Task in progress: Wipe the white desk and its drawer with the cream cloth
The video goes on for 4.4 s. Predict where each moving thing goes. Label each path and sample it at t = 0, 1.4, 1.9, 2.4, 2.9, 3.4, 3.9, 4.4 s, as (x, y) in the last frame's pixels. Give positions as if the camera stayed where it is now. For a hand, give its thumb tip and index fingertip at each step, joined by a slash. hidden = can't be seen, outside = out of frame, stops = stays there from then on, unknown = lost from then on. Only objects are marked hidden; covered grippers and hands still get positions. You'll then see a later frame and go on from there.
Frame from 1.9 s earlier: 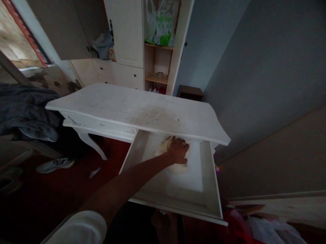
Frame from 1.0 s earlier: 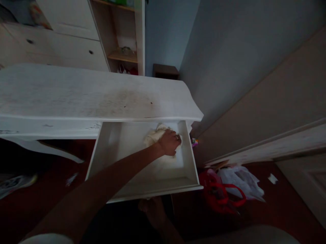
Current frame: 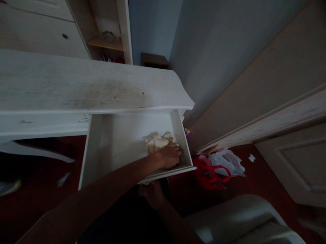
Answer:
cream cloth: (160, 147) (124, 152) (120, 156) (120, 156) (123, 155) (122, 141) (122, 137) (102, 142)
white desk drawer: (135, 149) (141, 147) (147, 149) (148, 149) (150, 149) (150, 152) (152, 151) (149, 153)
left hand: (176, 162)/(174, 165) (139, 164)/(141, 168) (110, 168)/(131, 152) (111, 165)/(132, 150) (121, 158)/(137, 154) (120, 139)/(130, 135) (116, 143)/(128, 129) (90, 152)/(96, 128)
right hand: (150, 177)/(145, 183) (151, 177)/(145, 183) (151, 178)/(146, 185) (152, 179)/(148, 187) (151, 180)/(149, 190) (151, 178)/(149, 188) (152, 179)/(149, 186) (151, 178)/(146, 186)

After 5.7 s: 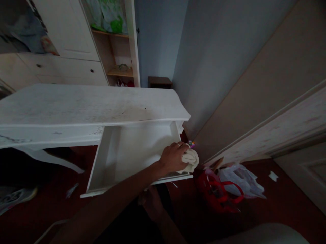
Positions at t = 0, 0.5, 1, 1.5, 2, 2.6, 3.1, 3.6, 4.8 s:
cream cloth: (188, 159) (176, 134) (163, 121) (139, 102) (134, 106) stops
white desk drawer: (139, 157) (139, 158) (142, 160) (143, 160) (146, 157) (146, 154) (144, 151) (143, 142) (144, 129)
left hand: (188, 163)/(189, 149) (179, 133)/(179, 124) (162, 111)/(161, 107) (141, 104)/(137, 87) (107, 103)/(107, 101) (96, 113)/(98, 112) stops
right hand: (149, 184)/(143, 192) (149, 184)/(141, 189) (149, 185)/(142, 189) (150, 185)/(141, 190) (149, 188)/(139, 194) (147, 188)/(142, 192) (147, 179)/(142, 184) (143, 155)/(140, 161) (143, 125)/(141, 133)

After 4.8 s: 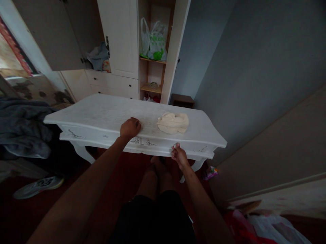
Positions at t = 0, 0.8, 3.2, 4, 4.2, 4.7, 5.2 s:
cream cloth: (173, 123) (173, 123) (193, 157) (208, 160) (212, 161) (177, 156) (144, 151)
left hand: (139, 123)/(139, 123) (145, 120)/(144, 119) (189, 151)/(191, 150) unknown
right hand: (177, 142)/(172, 149) (177, 142)/(172, 149) (202, 126)/(201, 132) stops

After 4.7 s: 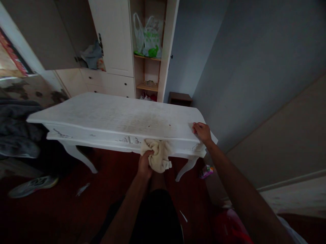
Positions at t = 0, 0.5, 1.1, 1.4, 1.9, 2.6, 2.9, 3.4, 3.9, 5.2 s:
cream cloth: (165, 155) (132, 151) (128, 148) (150, 108) (168, 119) (165, 120) stops

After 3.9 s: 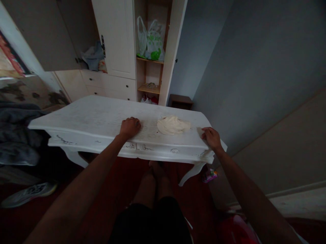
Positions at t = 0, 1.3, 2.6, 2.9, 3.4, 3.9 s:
white desk drawer: (174, 150) (174, 150) (172, 151) (172, 153) (176, 163) (177, 180)
left hand: (139, 123)/(139, 124) (139, 124)/(140, 123) (173, 149)/(178, 155) (173, 154)/(178, 160) (181, 176)/(183, 186) (179, 210)/(184, 221)

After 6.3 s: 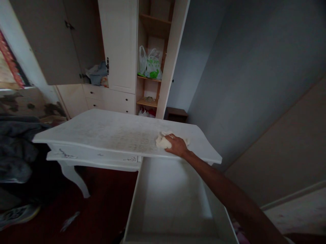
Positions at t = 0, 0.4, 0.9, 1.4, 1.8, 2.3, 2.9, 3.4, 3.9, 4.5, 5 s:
cream cloth: (168, 141) (168, 183) (188, 181) (173, 172) (155, 170) (150, 185) (152, 210) (180, 214) (205, 213) (196, 185) (185, 176)
right hand: (166, 149)/(163, 138) (173, 199)/(165, 182) (189, 188)/(186, 174) (170, 170)/(173, 162) (146, 170)/(151, 159) (148, 198)/(143, 185) (145, 222)/(138, 225) (180, 223)/(167, 227) (205, 221)/(194, 229) (198, 188)/(190, 175) (179, 169)/(183, 163)

